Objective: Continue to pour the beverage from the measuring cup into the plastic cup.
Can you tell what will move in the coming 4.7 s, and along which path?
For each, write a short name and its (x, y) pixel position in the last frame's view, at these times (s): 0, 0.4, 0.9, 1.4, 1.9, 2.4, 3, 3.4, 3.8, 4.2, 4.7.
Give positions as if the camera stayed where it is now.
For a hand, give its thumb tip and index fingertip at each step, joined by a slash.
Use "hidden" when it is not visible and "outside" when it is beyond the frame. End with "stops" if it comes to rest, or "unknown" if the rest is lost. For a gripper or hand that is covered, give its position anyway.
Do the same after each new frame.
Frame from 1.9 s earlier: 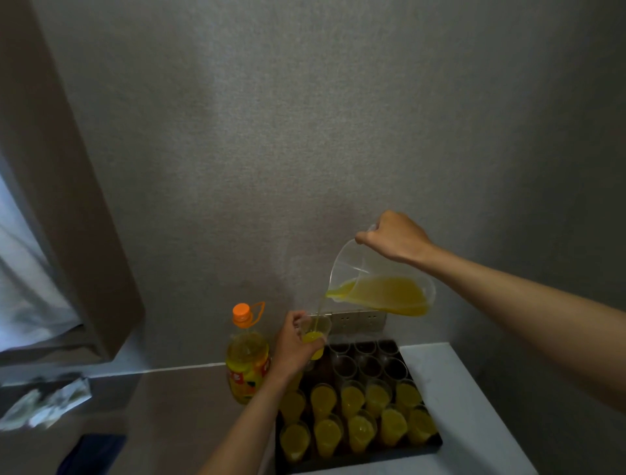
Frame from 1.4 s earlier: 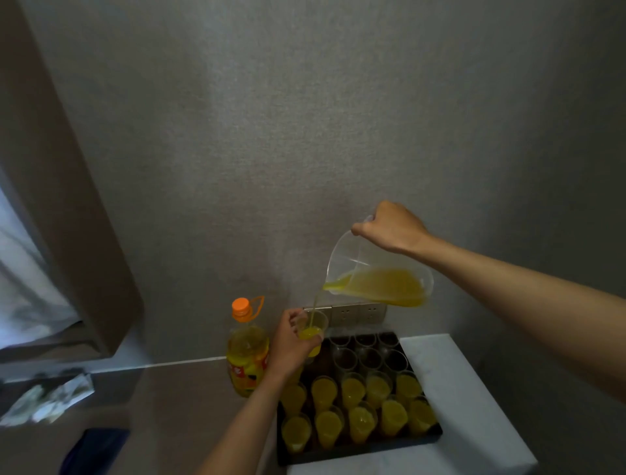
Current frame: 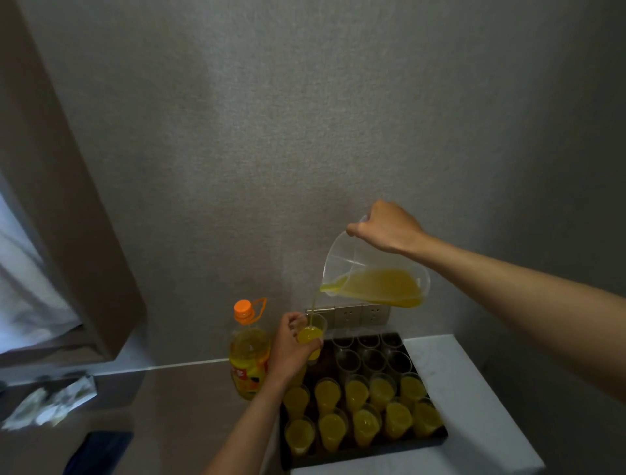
clear plastic measuring jug: (374, 269) (373, 270) (372, 271) (372, 273) (373, 275) (374, 276) (376, 278) (379, 278) (380, 279) (380, 278) (375, 282)
right hand: (349, 228)/(371, 236) (348, 228)/(370, 236) (345, 230)/(366, 239) (344, 231)/(364, 241) (344, 234)/(366, 243) (346, 234)/(367, 244) (349, 237)/(371, 245) (350, 237)/(371, 246) (353, 237)/(374, 245) (352, 237)/(372, 245) (348, 243)/(368, 251)

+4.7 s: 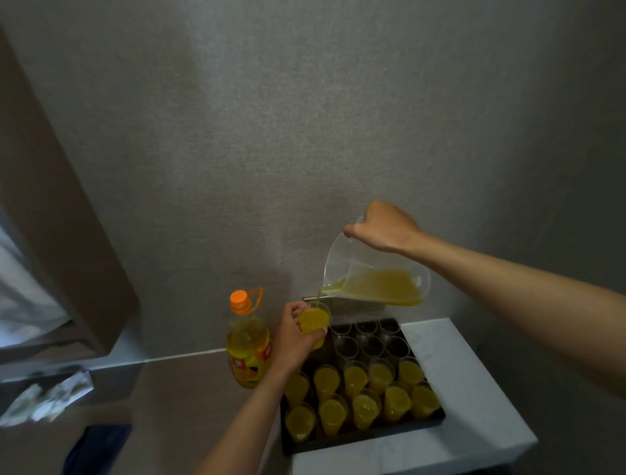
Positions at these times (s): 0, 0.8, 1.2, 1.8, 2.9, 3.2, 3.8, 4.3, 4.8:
clear plastic measuring jug: (375, 269) (366, 287) (373, 293) (385, 311) (396, 332) (399, 335) (400, 339) (397, 340) (401, 336)
small clear plastic cup: (314, 322) (317, 322) (325, 322) (325, 336) (321, 351) (322, 351) stops
left hand: (325, 332)/(307, 307) (326, 334)/(312, 308) (337, 331)/(322, 303) (335, 346)/(322, 321) (334, 358)/(317, 337) (333, 357)/(314, 336) (335, 358)/(312, 337) (336, 351)/(328, 333) (351, 362)/(350, 333)
right hand: (347, 230)/(368, 237) (364, 245)/(386, 257) (390, 258)/(404, 278) (418, 292)/(416, 316) (429, 315)/(426, 339) (432, 319)/(427, 342) (433, 325)/(427, 350) stops

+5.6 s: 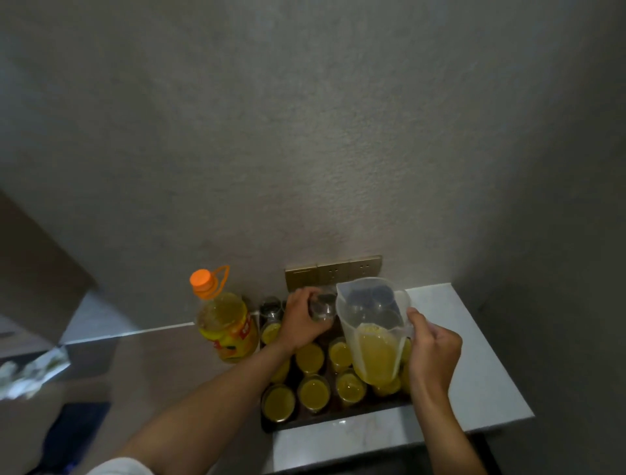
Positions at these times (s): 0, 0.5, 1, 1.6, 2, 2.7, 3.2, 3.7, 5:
clear plastic measuring jug: (374, 329) (341, 333) (328, 321) (331, 301) (335, 294) (330, 287) (328, 285) (331, 284) (339, 293)
small clear plastic cup: (322, 307) (291, 303) (273, 310) (266, 325) (270, 320) (267, 321) (265, 324) (266, 326) (267, 334)
left hand: (337, 321)/(323, 296) (314, 307)/(289, 288) (293, 317)/(263, 293) (290, 329)/(257, 302) (291, 331)/(262, 304) (290, 328)/(259, 302) (288, 331)/(258, 307) (287, 333)/(260, 308) (289, 339)/(260, 313)
right hand: (411, 310)/(403, 340) (381, 295)/(384, 334) (350, 263)/(365, 298) (320, 237)/(353, 254) (311, 234)/(342, 247) (297, 229)/(325, 242) (294, 227)/(322, 242) (297, 226)/(324, 238) (300, 232)/(325, 246)

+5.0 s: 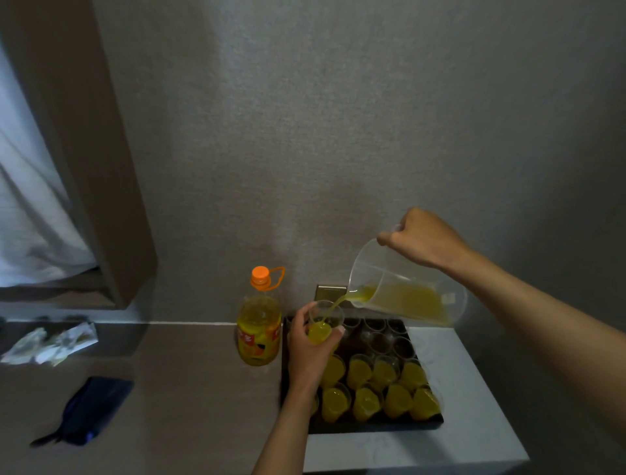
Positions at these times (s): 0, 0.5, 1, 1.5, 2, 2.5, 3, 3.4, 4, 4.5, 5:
right hand: (379, 237)/(402, 247) (378, 238)/(401, 248) (378, 239)/(400, 251) (377, 238)/(401, 249) (374, 241)/(399, 251) (372, 242)/(397, 253) (372, 246)/(394, 257) (372, 248)/(395, 257) (368, 249)/(393, 257) (366, 252)/(391, 261) (365, 252)/(388, 261)

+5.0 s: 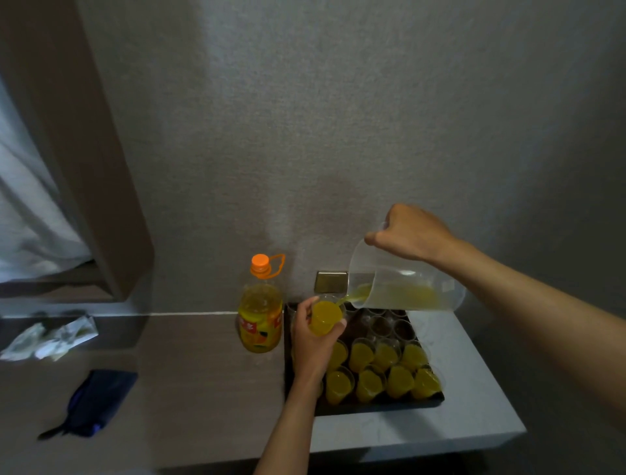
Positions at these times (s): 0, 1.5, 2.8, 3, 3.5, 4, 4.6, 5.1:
clear plastic measuring jug: (403, 277) (393, 285) (424, 306) (430, 311) (441, 323) (447, 338) (458, 339) (463, 346)
small clear plastic cup: (328, 313) (328, 309) (353, 300) (357, 306) (357, 314) (357, 318) (355, 328) (354, 327)
left hand: (345, 321)/(322, 299) (345, 313)/(323, 294) (369, 310)/(353, 281) (369, 318)/(360, 293) (368, 327)/(359, 303) (370, 329)/(358, 306) (371, 335)/(352, 315) (369, 334)/(349, 313)
right hand: (367, 236)/(391, 244) (384, 238)/(406, 250) (459, 293)/(464, 315) (465, 297)/(472, 322) (477, 313)/(483, 337) (484, 328)/(484, 349) (496, 334)/(499, 353) (499, 344)/(501, 365)

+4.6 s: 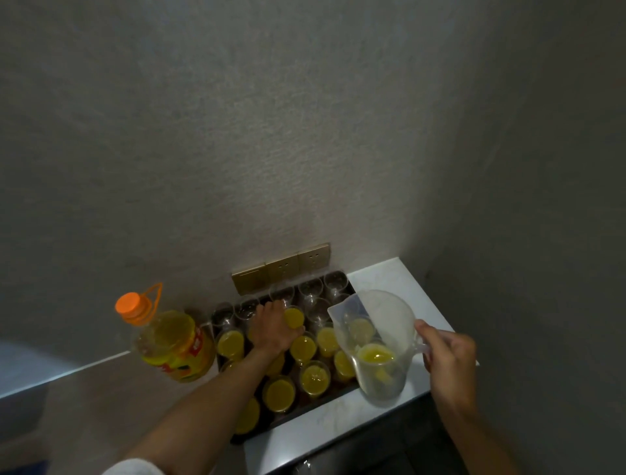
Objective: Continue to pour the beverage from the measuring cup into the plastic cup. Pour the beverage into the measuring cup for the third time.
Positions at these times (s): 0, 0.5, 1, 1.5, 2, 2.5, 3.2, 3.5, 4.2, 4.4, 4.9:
clear plastic measuring jug: (376, 343) (385, 346) (387, 346) (369, 356) (319, 377) (230, 420) (141, 427) (149, 418) (171, 422) stops
left hand: (306, 326)/(284, 308) (305, 325)/(281, 305) (306, 327)/(279, 300) (296, 327)/(281, 307) (257, 349)/(247, 331) (198, 406)/(189, 382) (166, 461)/(142, 407) (166, 454)/(137, 394) (173, 465)/(165, 394) (132, 443)/(133, 389) (113, 330)/(109, 309)
right hand: (419, 322)/(420, 355) (425, 331)/(425, 365) (427, 332)/(435, 370) (409, 336)/(414, 376) (360, 348)/(366, 389) (271, 373)/(283, 415) (176, 405)/(173, 444) (179, 411)/(183, 428) (199, 423)/(203, 427) (192, 405)/(205, 403) (165, 353)/(183, 334)

